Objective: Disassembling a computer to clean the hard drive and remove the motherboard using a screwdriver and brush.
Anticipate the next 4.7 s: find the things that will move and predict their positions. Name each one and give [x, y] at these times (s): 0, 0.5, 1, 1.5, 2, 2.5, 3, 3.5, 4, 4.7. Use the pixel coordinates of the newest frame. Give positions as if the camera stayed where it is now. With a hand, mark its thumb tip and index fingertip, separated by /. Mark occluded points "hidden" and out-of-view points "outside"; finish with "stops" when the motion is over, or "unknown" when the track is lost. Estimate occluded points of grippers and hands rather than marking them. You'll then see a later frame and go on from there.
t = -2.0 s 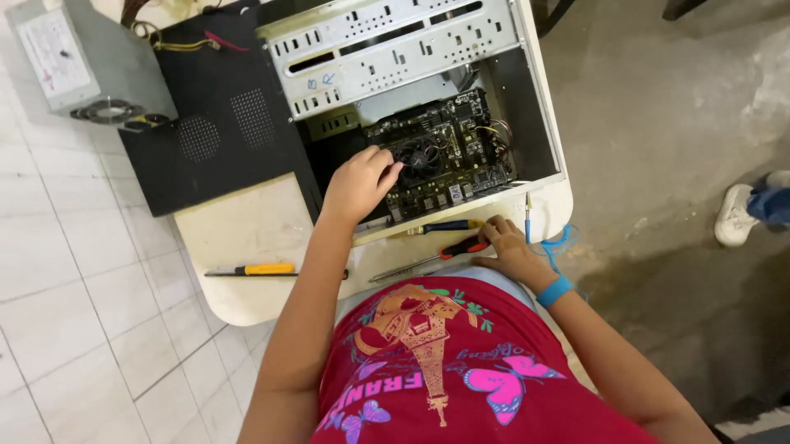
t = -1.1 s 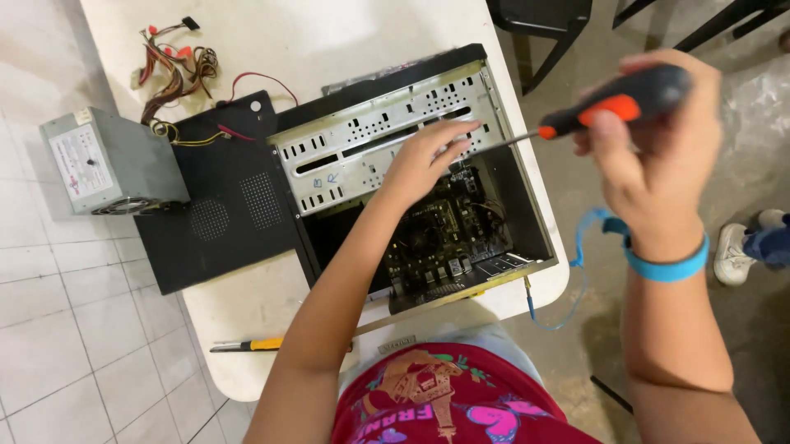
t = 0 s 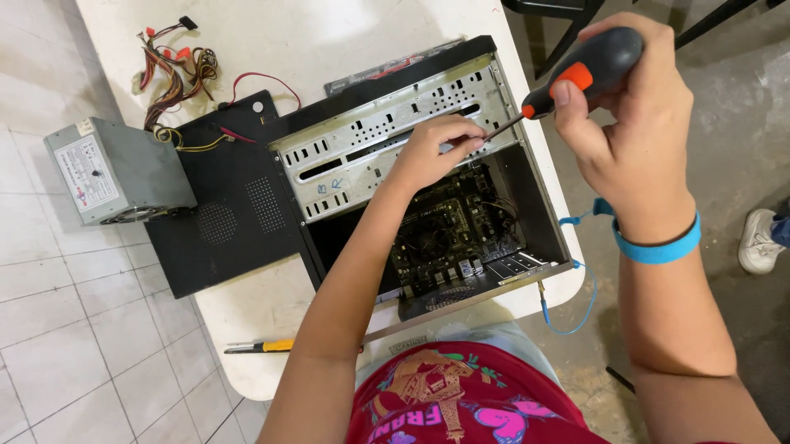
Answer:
long screwdriver with black and orange handle: [558, 89] [540, 99] [536, 106] [496, 105] [516, 103] [528, 94] [524, 90] [575, 100] [680, 181] [646, 334]
left hand: [482, 143]/[489, 137] [479, 143]/[484, 135] [476, 147]/[479, 139] [480, 149]/[470, 144] [475, 149]/[460, 130] [451, 184]/[456, 184] [439, 147]/[448, 138] [443, 156]/[454, 137] [474, 150]/[470, 146] [478, 136]/[462, 124]
right hand: [563, 81]/[590, 39] [559, 45]/[569, 44] [586, 26]/[566, 11] [510, 81]/[510, 21] [581, 97]/[551, 43] [543, 60]/[606, 28] [576, 93]/[611, 24] [598, 49]/[679, 40] outside [735, 282]/[703, 282]

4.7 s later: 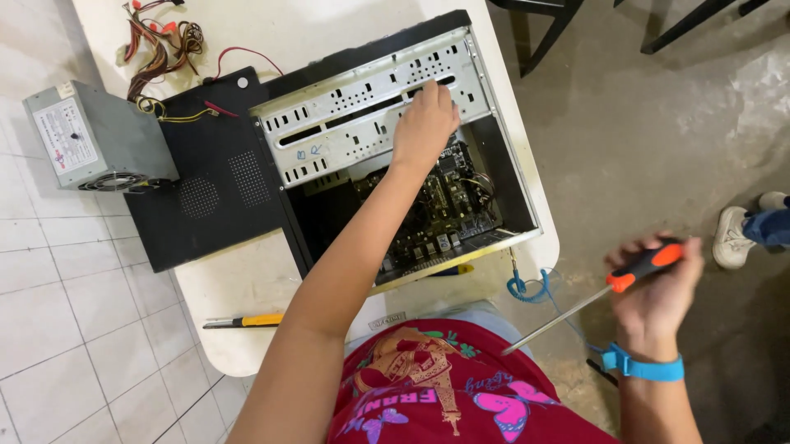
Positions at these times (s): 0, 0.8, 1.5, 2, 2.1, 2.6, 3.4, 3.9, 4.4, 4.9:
long screwdriver with black and orange handle: [607, 289] [489, 301] [418, 299] [415, 293] stops
hard disk drive: hidden hidden hidden hidden hidden [459, 138] [465, 151] [457, 155] [450, 176] [416, 204]
left hand: [455, 108]/[440, 97] [394, 309]/[396, 292] [304, 297]/[293, 290] [284, 277]/[276, 267] [299, 266]/[291, 259] [318, 245]/[310, 232] [333, 144]/[361, 121] [356, 144]/[378, 123] [354, 133]/[359, 110] [401, 220]/[370, 177]
right hand: [690, 241]/[662, 243] [550, 292]/[547, 282] [454, 302]/[458, 291] [439, 230]/[454, 223] [435, 178]/[463, 166] [441, 146]/[456, 151] [466, 185]/[485, 183] [460, 188]/[470, 186] [479, 206]/[477, 192] [452, 238]/[450, 219]

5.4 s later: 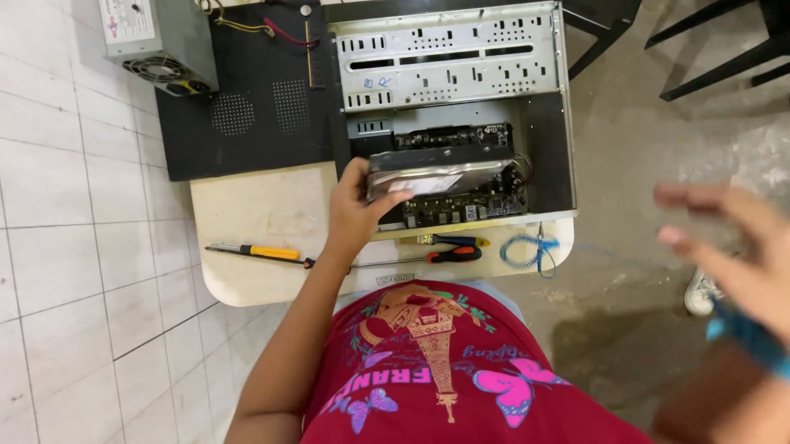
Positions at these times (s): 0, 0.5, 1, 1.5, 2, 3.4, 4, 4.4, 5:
hard disk drive: [441, 173] [396, 181] [410, 191] [399, 167] [397, 168] [388, 174] [375, 157] stops
paintbrush with blue and yellow handle: [449, 241] [449, 241] [442, 239] [520, 209] [494, 229] [456, 147] [412, 234] [402, 258] [399, 263]
left hand: [408, 194]/[383, 184] [369, 195]/[350, 184] [363, 200]/[354, 180] [390, 214]/[383, 162] [382, 218]/[374, 194] [380, 214]/[361, 150] [325, 173]/[334, 141] stops
right hand: [661, 237]/[659, 198] [466, 256]/[459, 247] [452, 244]/[452, 236] [530, 255]/[527, 216] [505, 244]/[526, 226] [458, 171]/[470, 177] [436, 203]/[425, 195] [428, 273]/[432, 261] [415, 285]/[429, 282]

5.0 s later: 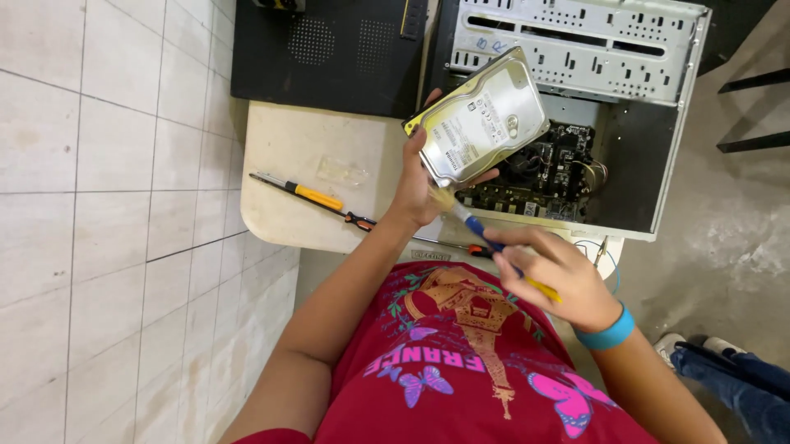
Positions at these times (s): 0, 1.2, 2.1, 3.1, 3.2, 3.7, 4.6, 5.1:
hard disk drive: [479, 120] [484, 130] [490, 137] [480, 127] [485, 127] [486, 131] [521, 167] [504, 184]
paintbrush with blue and yellow handle: [485, 237] [641, 162] [600, 179] [579, 181] [533, 195] [561, 203] [592, 278] [666, 191]
left hand: [418, 123]/[431, 90] [428, 131]/[452, 99] [446, 143]/[464, 106] [410, 121]/[445, 91] [415, 123]/[446, 93] [418, 126]/[452, 95] [482, 235]/[504, 188] [483, 238]/[500, 193]
right hand: [499, 263]/[516, 264] [656, 196]/[691, 199] [589, 195]/[597, 195] [566, 211]/[566, 215] [516, 250]/[514, 246] [568, 235]/[568, 233] [639, 289]/[647, 282] [680, 203]/[689, 208]

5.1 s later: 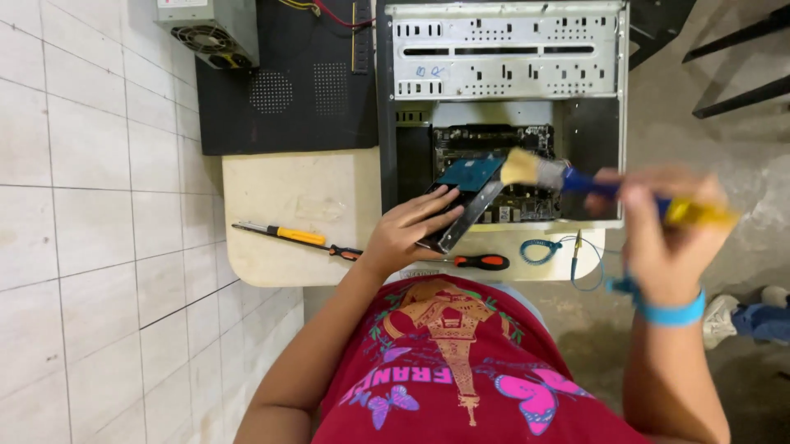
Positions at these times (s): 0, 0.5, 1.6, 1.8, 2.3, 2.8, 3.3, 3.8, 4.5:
hard disk drive: [463, 201] [478, 189] [466, 179] [467, 185] [456, 194] [474, 197] [476, 190] [544, 174] [424, 181]
paintbrush with blue and yellow handle: [605, 189] [599, 181] [665, 261] [610, 281] [611, 223] [653, 184] [622, 196] [577, 204] [668, 167]
left hand: [452, 255]/[460, 210] [460, 241]/[467, 195] [438, 203]/[478, 187] [438, 218]/[476, 190] [438, 211]/[474, 194] [452, 218]/[481, 200] [450, 220]/[478, 186] [520, 202]/[490, 124] [420, 159]/[412, 167]
right hand: [619, 199]/[628, 202] [624, 166]/[623, 171] [724, 241]/[670, 231] [674, 286]/[643, 272] [744, 247]/[730, 238] [698, 193]/[664, 196] [649, 168]/[642, 191] [512, 244]/[526, 190] [744, 192]/[702, 176]

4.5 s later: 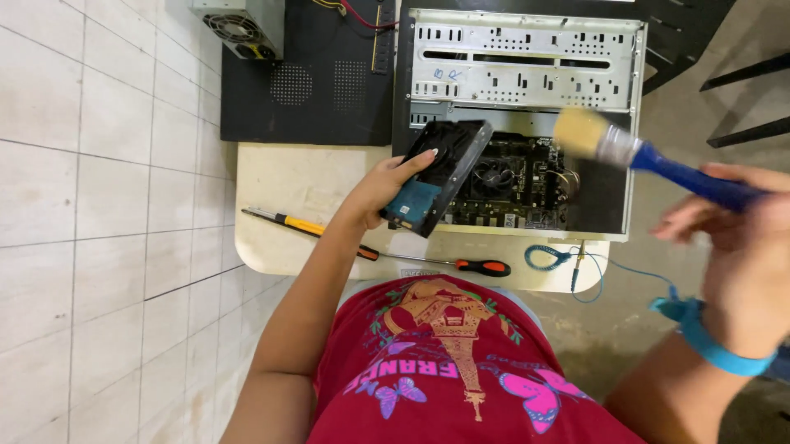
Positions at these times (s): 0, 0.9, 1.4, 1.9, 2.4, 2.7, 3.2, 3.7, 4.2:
hard disk drive: [437, 176] [429, 179] [431, 182] [439, 182] [467, 155] [464, 139] [452, 141] [416, 142] [427, 158]
paintbrush with blue and yellow handle: [679, 175] [555, 183] [564, 165] [584, 156] [638, 226] [528, 280] [562, 231] [495, 244] [506, 160]
left hand: [435, 153]/[426, 163] [436, 155]/[427, 173] [437, 160]/[430, 176] [436, 158]/[427, 171] [451, 145]/[463, 157] [445, 132]/[445, 164] [440, 139]/[422, 141] [403, 142]/[388, 127] [379, 156]/[385, 139]
right hand: [752, 201]/[712, 186] [568, 210]/[560, 205] [565, 188]/[561, 191] [571, 175]/[569, 171] [650, 244]/[656, 258] [533, 313]/[536, 315] [576, 250]/[593, 264] [499, 257]/[488, 242] [505, 185]/[504, 180]

